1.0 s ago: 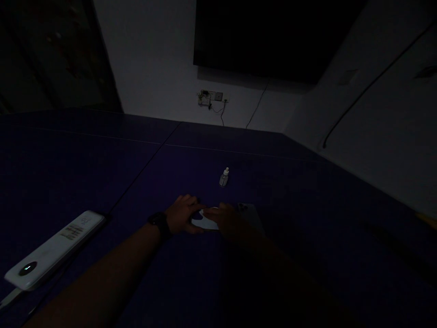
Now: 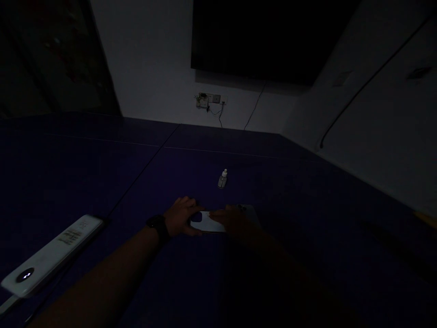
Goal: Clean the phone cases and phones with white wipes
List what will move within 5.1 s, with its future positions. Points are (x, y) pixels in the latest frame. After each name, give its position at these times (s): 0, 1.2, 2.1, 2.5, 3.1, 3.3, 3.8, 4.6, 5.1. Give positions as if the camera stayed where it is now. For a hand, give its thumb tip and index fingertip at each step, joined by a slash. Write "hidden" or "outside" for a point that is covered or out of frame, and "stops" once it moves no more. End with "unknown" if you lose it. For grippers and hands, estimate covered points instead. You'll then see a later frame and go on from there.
clear phone case: (208, 221) (210, 222) (210, 221) (211, 221) (210, 219) (210, 215) (214, 223) (218, 241) (215, 240)
white wipe: hidden hidden hidden hidden hidden (225, 218) (226, 220) (226, 222) (222, 229)
left hand: (200, 239)/(205, 211) (199, 239)/(205, 211) (200, 238)/(206, 210) (199, 238)/(206, 210) (199, 234)/(205, 207) (201, 232)/(206, 203) (207, 251)/(214, 214) (210, 298)/(232, 223) (206, 298)/(227, 226)
right hand: (224, 224)/(208, 220) (231, 230)/(217, 232) (227, 226)/(226, 231) (228, 222)/(227, 226) (234, 231)/(229, 233) (233, 222)/(221, 221) (232, 224)/(222, 221) (228, 234)/(221, 231) (225, 229)/(221, 233)

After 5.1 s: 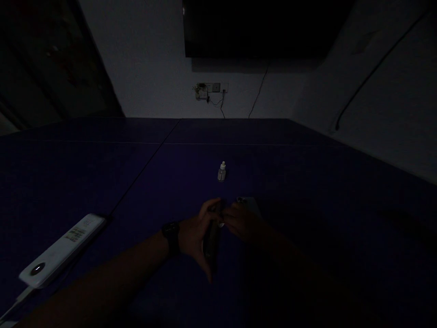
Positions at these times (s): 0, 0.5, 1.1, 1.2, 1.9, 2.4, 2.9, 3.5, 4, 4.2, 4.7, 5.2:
right hand: (225, 223)/(222, 226) (226, 220)/(219, 224) (223, 222)/(221, 225) (223, 223)/(220, 226) (222, 225)/(220, 229) (221, 223)/(220, 227) (220, 220)/(221, 226) (220, 225)/(220, 229) (220, 227)/(218, 230) (220, 222)/(221, 227) (221, 222)/(220, 228) (220, 233)/(216, 236)

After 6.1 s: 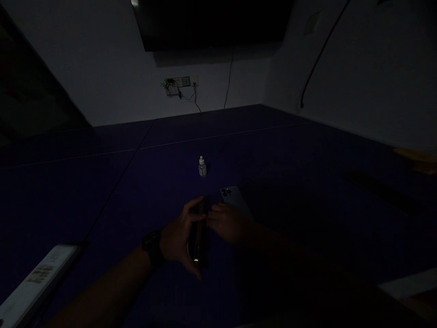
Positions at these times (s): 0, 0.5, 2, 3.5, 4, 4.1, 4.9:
right hand: (206, 226)/(207, 229) (206, 232)/(206, 234) (204, 239)/(204, 241) (205, 240)/(204, 242) (201, 255)/(200, 255) stops

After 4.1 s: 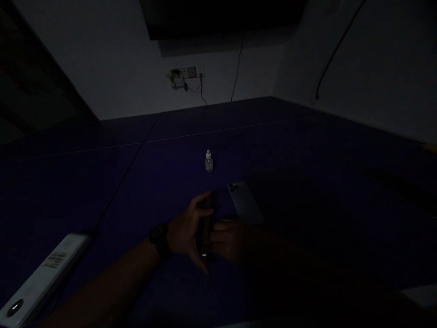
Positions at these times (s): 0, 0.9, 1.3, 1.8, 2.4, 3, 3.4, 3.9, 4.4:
clear phone case: (206, 227) (205, 227) (205, 228) (205, 227) (204, 225) (204, 223) (202, 212) stops
left hand: (203, 285)/(215, 213) (202, 283)/(214, 213) (204, 283)/(216, 213) (203, 285)/(215, 214) (199, 284)/(210, 208) (215, 249)/(211, 198) (211, 241)/(209, 201) stops
right hand: (207, 250)/(207, 250) (209, 250)/(208, 250) (206, 254)/(208, 253) (207, 248)/(210, 249) (211, 257)/(210, 257) (214, 246)/(213, 239) (217, 222)/(213, 224) (214, 230)/(216, 232) (214, 228)/(215, 231)

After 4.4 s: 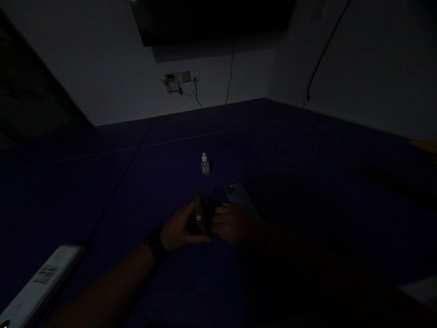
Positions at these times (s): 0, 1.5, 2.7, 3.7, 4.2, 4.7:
right hand: (212, 232)/(213, 235) (211, 233)/(213, 236) (211, 238)/(212, 240) (210, 225)/(212, 228) stops

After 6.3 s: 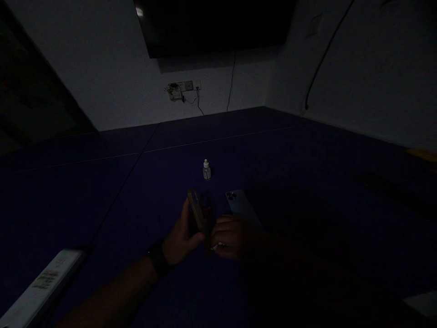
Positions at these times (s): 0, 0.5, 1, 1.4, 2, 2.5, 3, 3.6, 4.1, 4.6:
clear phone case: (200, 219) (202, 230) stops
white wipe: (218, 245) (221, 250) hidden hidden hidden hidden hidden hidden (210, 219) hidden
left hand: (205, 237)/(193, 194) (207, 274)/(206, 202) (209, 277)/(208, 203) stops
right hand: (212, 248)/(212, 250) (209, 262)/(208, 258) (216, 244)/(217, 252) (214, 245)/(217, 251) (216, 252)/(219, 257) (217, 255)/(217, 260) (216, 258)/(217, 261) (215, 246)/(217, 253) (216, 228)/(208, 233) (212, 233)/(213, 239)

